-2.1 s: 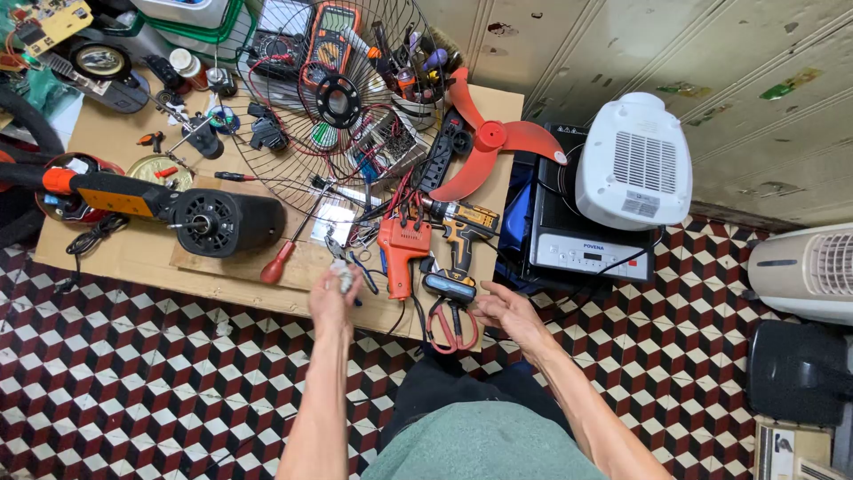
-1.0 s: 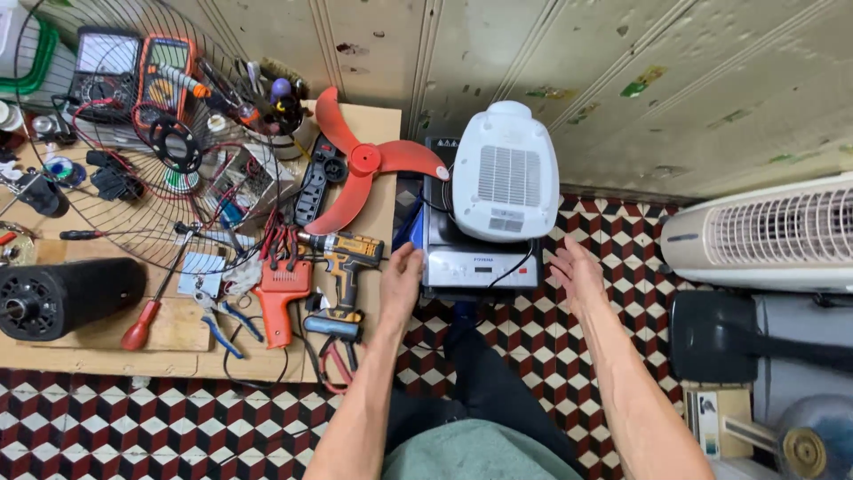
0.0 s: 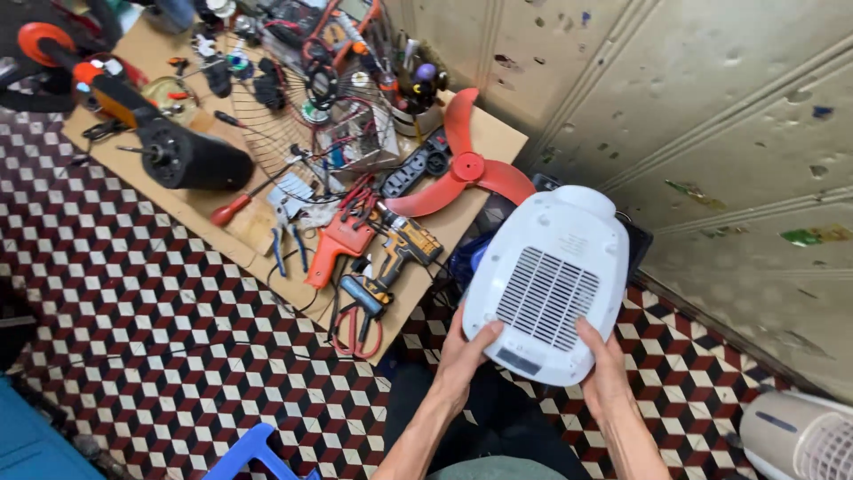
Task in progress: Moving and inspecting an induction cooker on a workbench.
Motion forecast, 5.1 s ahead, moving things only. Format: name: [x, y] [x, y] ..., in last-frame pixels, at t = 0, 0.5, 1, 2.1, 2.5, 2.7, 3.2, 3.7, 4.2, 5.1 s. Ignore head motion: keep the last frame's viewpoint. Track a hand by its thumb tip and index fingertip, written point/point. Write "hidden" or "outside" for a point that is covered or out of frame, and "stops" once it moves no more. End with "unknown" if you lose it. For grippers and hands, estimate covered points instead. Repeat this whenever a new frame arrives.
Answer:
white fan heater: [546, 287] [290, 270] [263, 132] [253, 124] stops
black Povena induction cooker: [626, 247] [626, 247] [626, 247] [626, 247] [553, 262] [564, 255] [568, 259] [567, 306] [569, 347] [500, 368]
left hand: [498, 325]/[475, 295] [264, 338]/[275, 321] [218, 179]/[236, 177] [298, 242]/[297, 232] [456, 297]/[449, 284] [477, 288]/[467, 277] [493, 296]/[487, 282] [485, 337]/[483, 318] [509, 355]/[485, 354] [455, 345]/[452, 338]
right hand: [583, 321]/[582, 306] [307, 287]/[323, 255] [284, 217]/[330, 192] [553, 328]/[576, 330] [592, 303]/[618, 310] [615, 310]/[611, 318] [600, 313]/[590, 330] [602, 371]/[583, 391] [611, 423]/[599, 433] [588, 393]/[576, 398]

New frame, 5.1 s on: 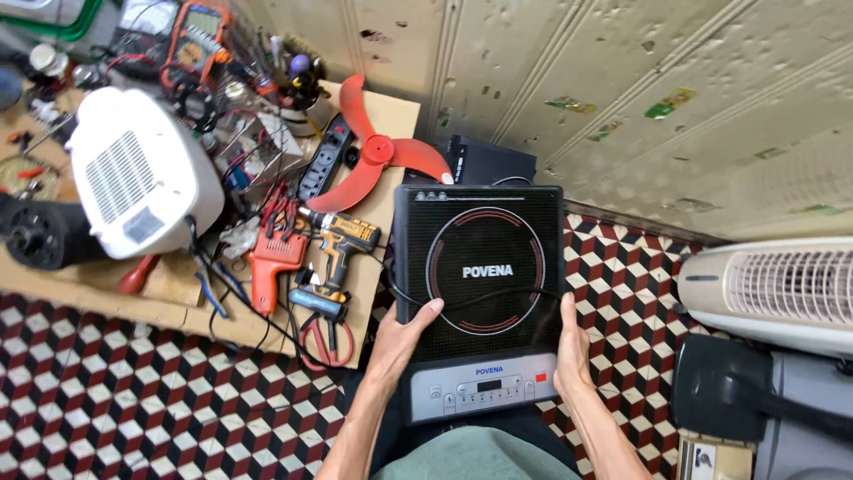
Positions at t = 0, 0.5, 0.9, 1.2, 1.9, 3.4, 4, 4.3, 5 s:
black Povena induction cooker: [481, 299] [410, 329] [356, 366] [294, 442] outside outside outside outside outside
left hand: [435, 302]/[431, 301] [354, 368]/[358, 353] [292, 462]/[319, 431] outside outside outside outside outside outside
right hand: [568, 298]/[561, 311] [504, 285]/[493, 302] [472, 331]/[457, 329] [456, 395]/[443, 395] outside [467, 340]/[467, 323] [243, 428]/[240, 441] [153, 422]/[179, 419] [15, 444]/[96, 405]

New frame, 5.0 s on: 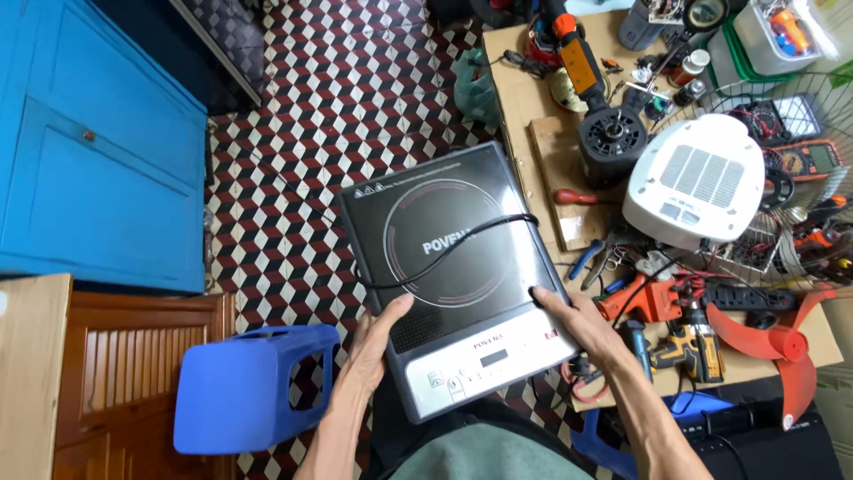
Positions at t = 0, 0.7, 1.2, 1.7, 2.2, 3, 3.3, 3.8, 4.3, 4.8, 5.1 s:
black Povena induction cooker: [457, 277] [440, 193] [417, 141] [434, 104] [467, 60] [463, 29] [459, 26] [459, 16] [466, 4] stops
left hand: [405, 301]/[413, 296] [383, 176]/[388, 198] [348, 86]/[363, 125] [377, 61]/[380, 94] [414, 21]/[417, 54] outside/[414, 34] outside/[414, 32] outside/[414, 29] outside/[421, 21] outside/[425, 23] outside/[428, 23]
right hand: [540, 295]/[544, 311] [497, 238]/[494, 262] [480, 188]/[466, 212] [502, 141]/[483, 164] [533, 96]/[516, 118] [539, 67]/[520, 84] [535, 75]/[523, 87] [505, 72]/[524, 74] [523, 61]/[532, 66] [528, 68]/[535, 72] [532, 74]/[539, 77]

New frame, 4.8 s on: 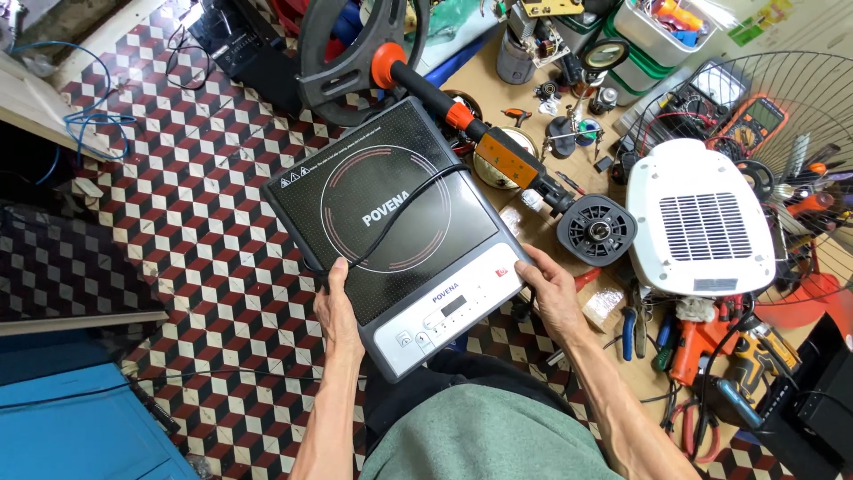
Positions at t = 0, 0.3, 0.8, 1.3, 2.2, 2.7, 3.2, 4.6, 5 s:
black Povena induction cooker: [399, 237] [402, 234] [425, 233] [440, 243] [483, 290] [574, 365] [689, 465] outside outside
left hand: [340, 265]/[355, 269] [344, 262]/[358, 268] [368, 258]/[378, 263] [380, 249]/[388, 257] [420, 256]/[419, 269] [540, 309]/[531, 319] [645, 429]/[615, 415] [643, 457]/[654, 425] [667, 435]/[679, 421]
right hand: [517, 266]/[513, 245] [526, 270]/[521, 248] [547, 293]/[541, 267] [550, 327]/[548, 297] [558, 362]/[522, 368] [619, 434]/[587, 425] outside outside outside

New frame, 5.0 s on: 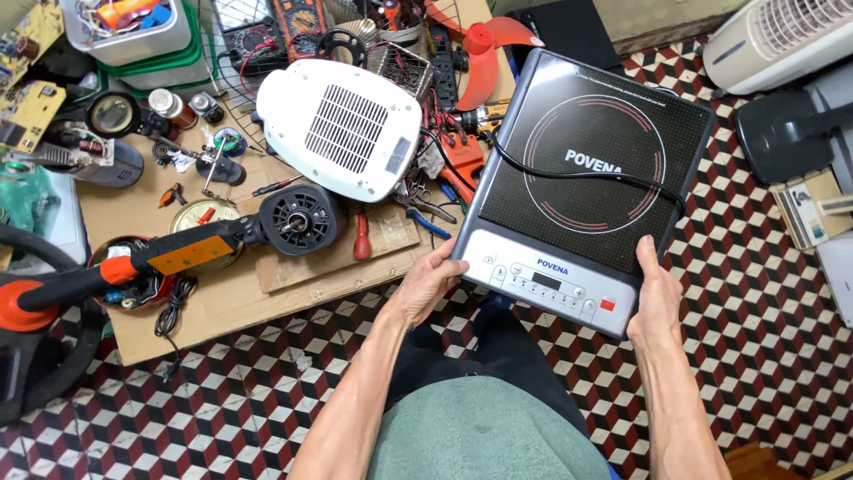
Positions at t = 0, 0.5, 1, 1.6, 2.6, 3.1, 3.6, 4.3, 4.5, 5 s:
black Povena induction cooker: [584, 192] [578, 165] [580, 160] [583, 154] [613, 108] [666, 117] [692, 139] [698, 125] stops
left hand: [466, 267]/[475, 233] [478, 230]/[480, 210] [482, 223]/[482, 203] [479, 232]/[480, 205] [702, 210]/[626, 126] [701, 266]/[756, 191] [673, 256]/[719, 187] [583, 162]/[574, 129] [601, 174]/[598, 135] [539, 159]/[536, 120]
right hand: [644, 242]/[622, 251] [647, 203]/[621, 222] [647, 197]/[618, 216] [651, 197]/[623, 214] [599, 162]/[567, 177] [623, 199]/[588, 206] [641, 203]/[604, 206] [618, 180]/[581, 183] [622, 165]/[584, 170] [613, 158]/[578, 168]

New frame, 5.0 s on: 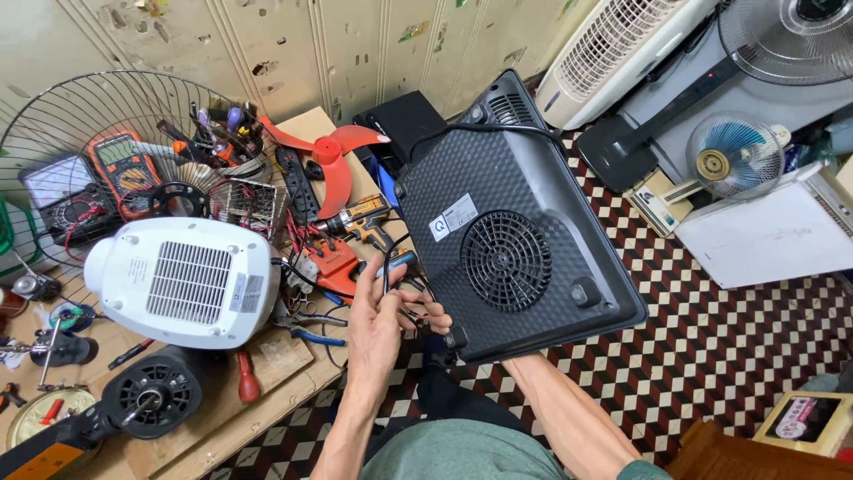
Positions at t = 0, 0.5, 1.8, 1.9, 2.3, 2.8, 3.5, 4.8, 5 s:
black Povena induction cooker: [517, 224] [518, 220] [461, 273] [463, 280] [455, 293] [437, 290] [462, 300] [463, 291] [462, 285]
left hand: [390, 292]/[379, 253] [391, 261]/[387, 228] [376, 278]/[378, 268] [385, 285]/[380, 272] [384, 283]/[380, 283] [347, 295]/[356, 282] [380, 279]/[384, 276] [387, 272]/[395, 273] [375, 272]/[389, 272]
right hand: [458, 267]/[430, 286] [439, 284]/[419, 305] [569, 257]/[539, 263] [562, 257]/[537, 259] [548, 264]/[531, 276] [542, 277]/[545, 320] [564, 290]/[549, 317] [549, 255]/[528, 270] [546, 248]/[531, 272]

